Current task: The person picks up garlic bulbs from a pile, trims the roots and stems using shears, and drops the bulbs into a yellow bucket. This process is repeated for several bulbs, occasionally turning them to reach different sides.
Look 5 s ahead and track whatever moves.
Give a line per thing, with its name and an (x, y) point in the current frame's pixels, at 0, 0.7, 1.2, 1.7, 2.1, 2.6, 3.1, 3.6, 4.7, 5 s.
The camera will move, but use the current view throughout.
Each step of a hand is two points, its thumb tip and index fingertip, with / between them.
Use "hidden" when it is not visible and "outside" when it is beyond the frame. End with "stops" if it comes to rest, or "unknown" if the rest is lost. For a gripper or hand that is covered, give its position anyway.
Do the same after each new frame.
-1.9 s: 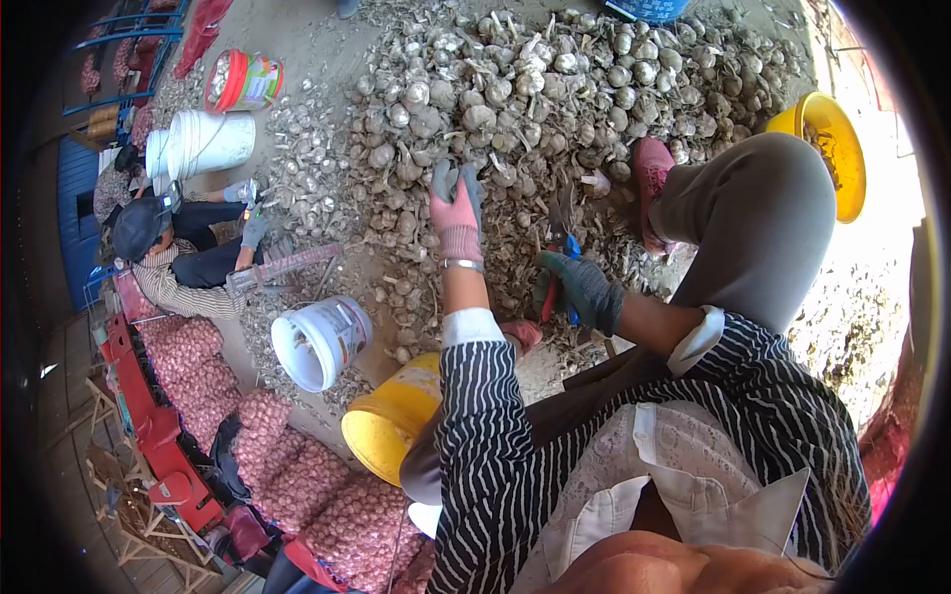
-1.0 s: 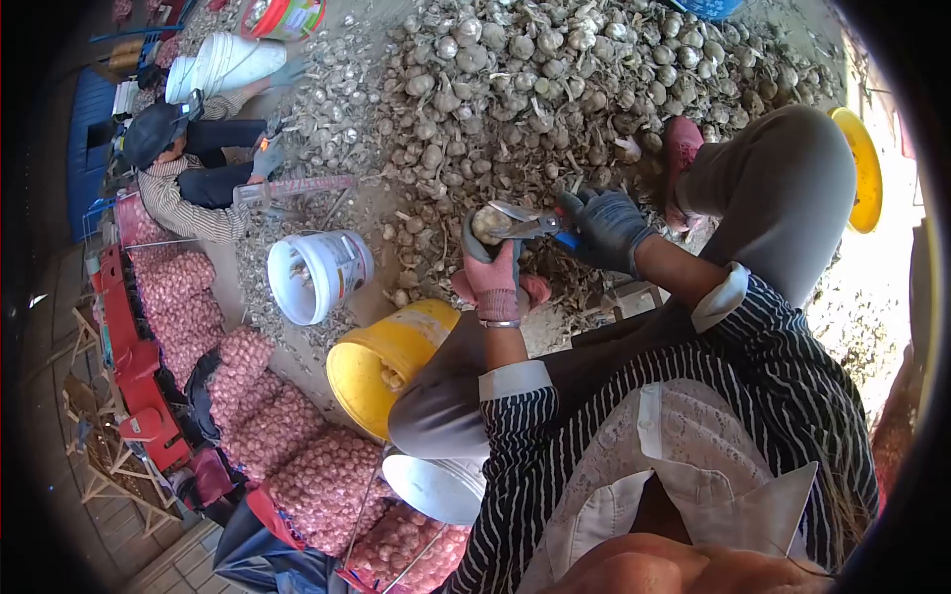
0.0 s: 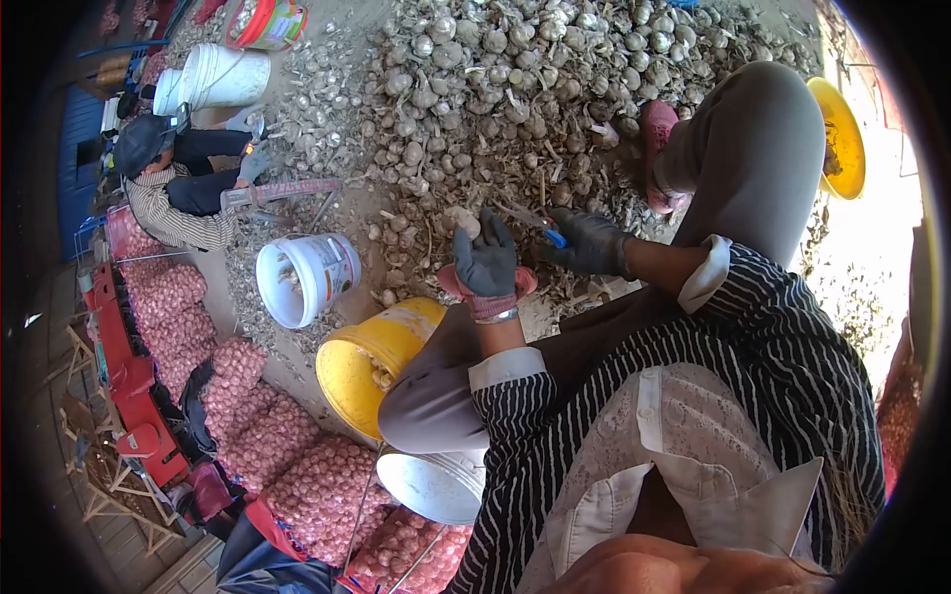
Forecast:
shears with blue and red handles: (541, 226) (544, 199) (527, 181) (523, 161) (520, 208) (519, 228) (538, 237) (550, 218) (527, 167) (530, 183)
garlic bulb: (462, 224) (365, 384) hidden hidden hidden hidden hidden hidden hidden hidden
garlic bulb: hidden hidden (420, 98) (462, 146) (473, 211) (469, 234) (495, 239) (414, 287) hidden hidden
garlic bulb: hidden hidden hidden hidden hidden hidden hidden hidden (433, 138) (483, 179)
left hand: (454, 235)/(460, 215) (380, 314)/(379, 276) (429, 90)/(424, 99) (469, 159)/(442, 142) (439, 202)/(475, 184) (495, 237)/(444, 224) (512, 247)/(478, 228) (431, 291)/(409, 271) (461, 144)/(446, 140) (499, 185)/(477, 173)
right hand: (548, 254)/(557, 231) (528, 211)/(533, 236) (520, 204)/(531, 195) (537, 192)/(547, 161) (537, 230)/(544, 207) (545, 241)/(539, 197) (561, 248)/(564, 228) (549, 236)/(563, 234) (533, 185)/(542, 154) (542, 201)/(548, 176)

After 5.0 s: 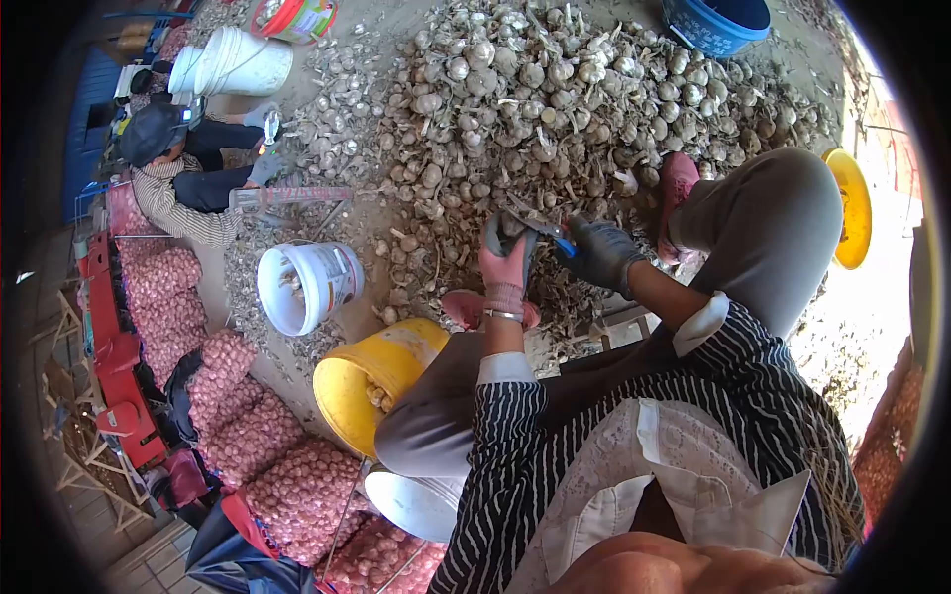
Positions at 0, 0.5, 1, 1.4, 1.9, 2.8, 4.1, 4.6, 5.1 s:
shears with blue and red handles: (553, 232) (565, 248) (539, 277) (550, 261) (562, 242) (540, 230) (544, 274) (556, 268) (555, 273)
garlic bulb: (510, 224) (468, 277) (498, 272) (540, 276) (359, 399) hidden hidden hidden hidden
garlic bulb: hidden hidden hidden hidden hidden (453, 193) (483, 259) (511, 260) (510, 263)
left hand: (523, 229)/(501, 213) (480, 275)/(475, 265) (521, 276)/(483, 261) (548, 282)/(525, 261) (387, 358)/(389, 350) (434, 192)/(451, 187) (494, 270)/(462, 249) (526, 280)/(478, 242) (530, 272)/(491, 251)
right hand: (563, 252)/(571, 226) (561, 275)/(574, 261) (562, 294)/(567, 264) (578, 292)/(585, 288) (551, 259)/(560, 270) (540, 254)/(556, 235) (566, 298)/(571, 270) (579, 279)/(581, 256) (576, 287)/(576, 262)

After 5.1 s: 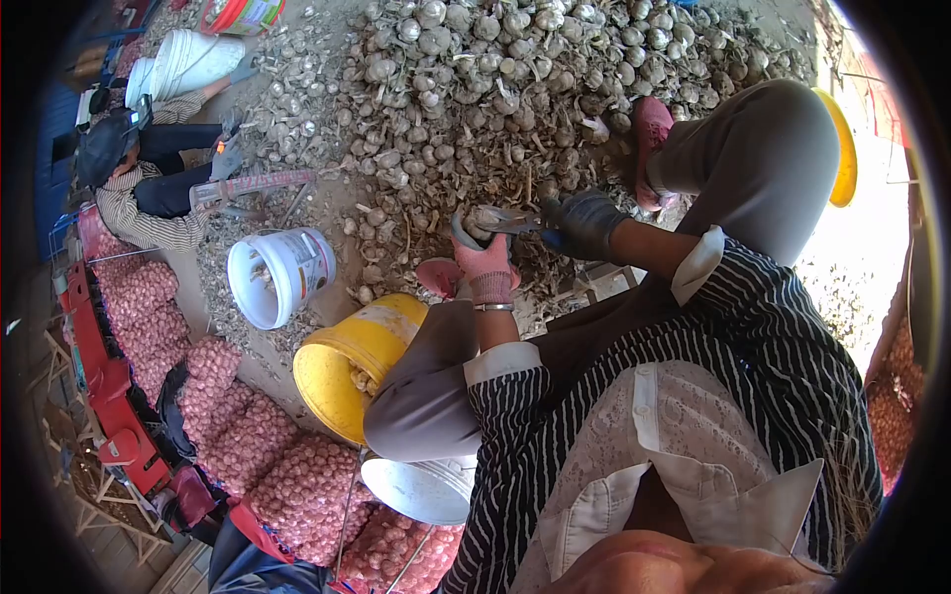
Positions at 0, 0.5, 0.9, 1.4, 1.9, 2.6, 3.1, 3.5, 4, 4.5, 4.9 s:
shears with blue and red handles: (529, 224) (551, 226) (551, 212) (530, 177) (526, 198) (513, 196) (517, 226) (528, 227) (533, 228) (547, 224) (535, 195)
garlic bulb: (481, 221) (504, 232) (457, 244) (339, 389) hidden hidden hidden hidden hidden hidden hidden
garlic bulb: hidden hidden hidden hidden hidden (476, 182) (458, 228) (474, 233) (487, 238) (535, 248) (391, 311)
left hand: (503, 227)/(459, 210) (525, 244)/(498, 222) (473, 251)/(450, 232) (402, 220)/(398, 216) (407, 174)/(408, 193) (484, 193)/(452, 179) (479, 239)/(449, 210) (491, 245)/(465, 220) (510, 244)/(492, 224) (542, 251)/(532, 236) (412, 304)/(418, 293)
right hand: (553, 237)/(551, 211) (576, 236)/(576, 220) (562, 221)/(567, 215) (515, 190)/(527, 212) (521, 216)/(533, 206) (534, 213)/(536, 194) (542, 246)/(539, 214) (556, 241)/(538, 197) (561, 237)/(541, 196) (570, 234)/(567, 218) (541, 221)/(552, 217)

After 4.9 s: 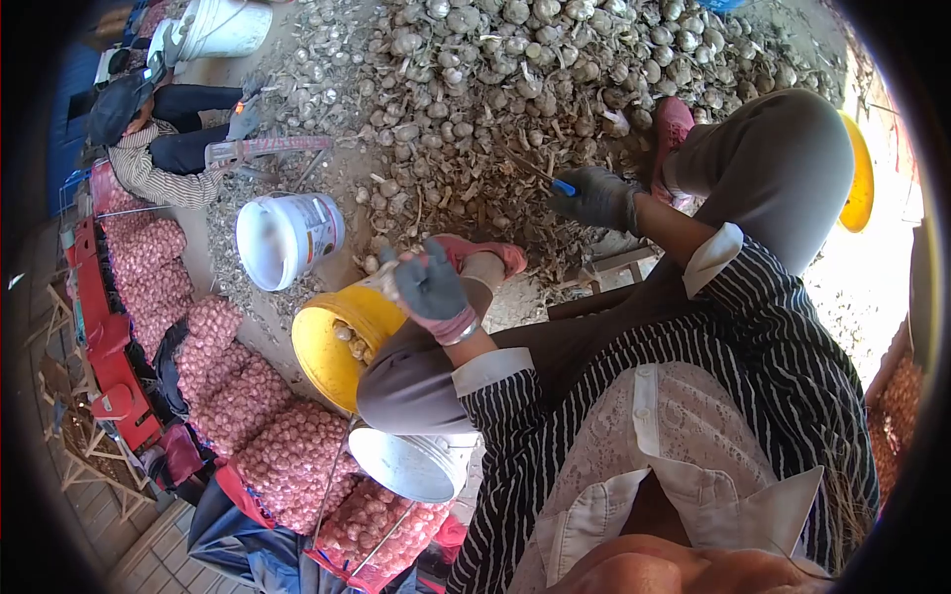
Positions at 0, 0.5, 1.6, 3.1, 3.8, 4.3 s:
shears with blue and red handles: (550, 180) (555, 157) (521, 155) (575, 191) (554, 196) (565, 161)
garlic bulb: hidden hidden (446, 167) (517, 220) (385, 279) hidden
left hand: (414, 274)/(422, 264) (423, 175)/(416, 176) (458, 175)/(438, 159) (527, 235)/(530, 211) (375, 309)/(376, 267) (431, 175)/(426, 169)
right hand: (553, 206)/(565, 204) (536, 166)/(539, 191) (538, 174)/(541, 140) (583, 209)/(595, 200) (541, 223)/(547, 232) (542, 170)/(539, 191)

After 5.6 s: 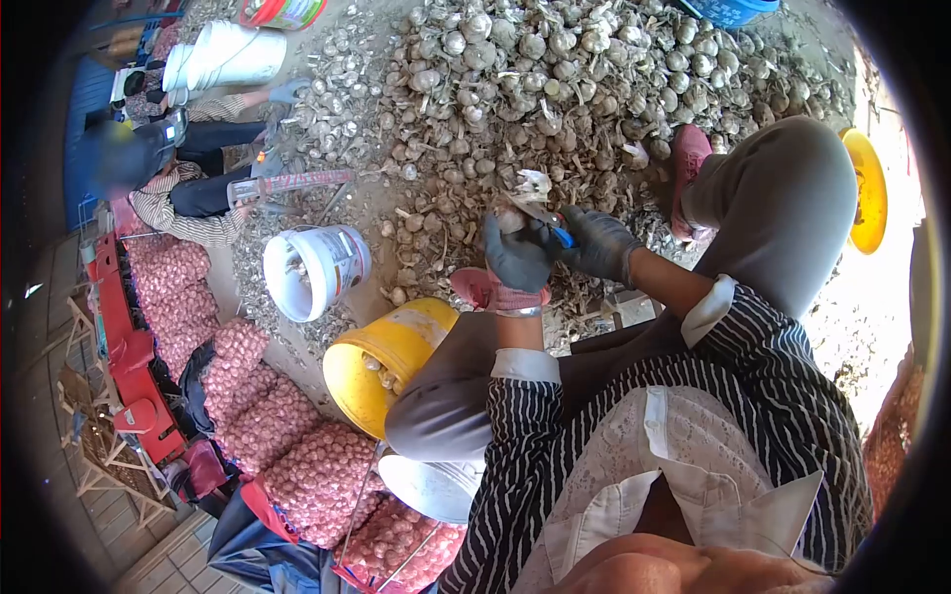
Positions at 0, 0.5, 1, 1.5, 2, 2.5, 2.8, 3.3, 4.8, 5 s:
shears with blue and red handles: (550, 221) (571, 239) (555, 257) (577, 259) (568, 259) (558, 263) (568, 263) (585, 259) (606, 196) (608, 177)
garlic bulb: (508, 220) (477, 259) (513, 251) (534, 260) (515, 258) (501, 254) (522, 255) (536, 264) hidden hidden
left hand: (481, 216)/(519, 205) (480, 272)/(478, 254) (542, 257)/(503, 237) (548, 270)/(521, 250) (537, 262)/(499, 245) (521, 255)/(490, 245) (546, 262)/(511, 237) (549, 269)/(533, 256) (580, 222)/(568, 210) (568, 207)/(561, 197)
right hand: (555, 250)/(568, 225) (571, 264)/(580, 247) (574, 268)/(579, 236) (599, 271)/(601, 256) (586, 288)/(596, 260) (584, 291)/(587, 261) (591, 281)/(591, 258) (611, 266)/(610, 250) (589, 216)/(588, 222) (597, 200)/(596, 196)

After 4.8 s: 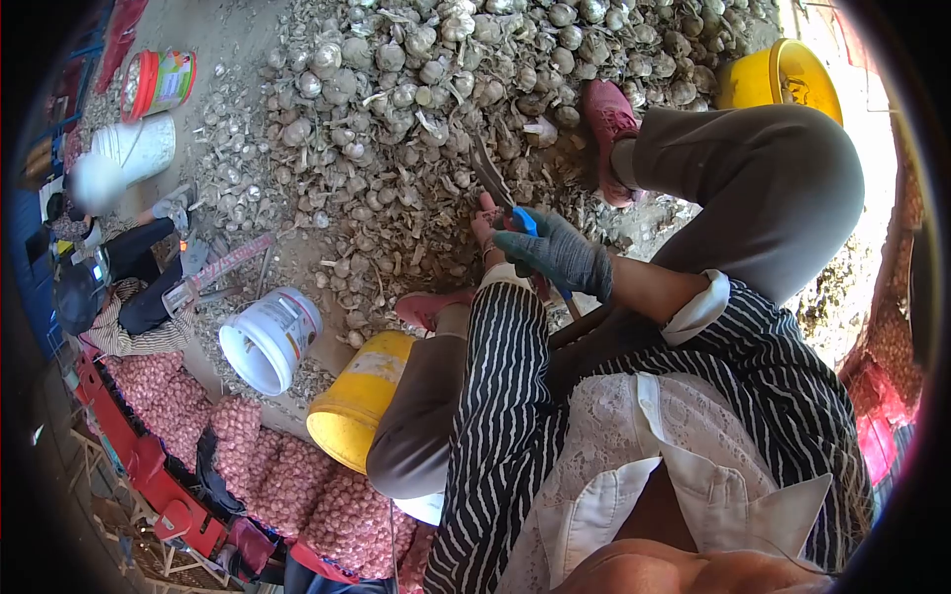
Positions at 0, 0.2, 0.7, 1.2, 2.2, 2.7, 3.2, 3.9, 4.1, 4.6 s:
shears with blue and red handles: (511, 208) (507, 187) (476, 271) (486, 293) (482, 292) (492, 293) (502, 284) (514, 275) (509, 260) (496, 215)
garlic bulb: hidden (482, 202) (430, 281) (433, 296) (438, 290) (445, 281) (460, 290) (474, 290) (484, 302) hidden
left hand: (508, 214)/(493, 205) (488, 207)/(478, 196) (442, 286)/(431, 275) (456, 308)/(453, 289) (457, 294)/(410, 290) (471, 282)/(425, 274) (489, 285)/(453, 283) (497, 292)/(464, 281) (497, 303)/(465, 282) (368, 441)/(355, 433)
right hand: (496, 242)/(501, 242) (499, 223)/(500, 212) (507, 273)/(495, 231) (514, 311)/(512, 287) (512, 297)/(498, 255) (515, 308)/(518, 271) (527, 299)/(520, 270) (543, 282)/(543, 267) (562, 230)/(566, 221) (498, 253)/(515, 251)

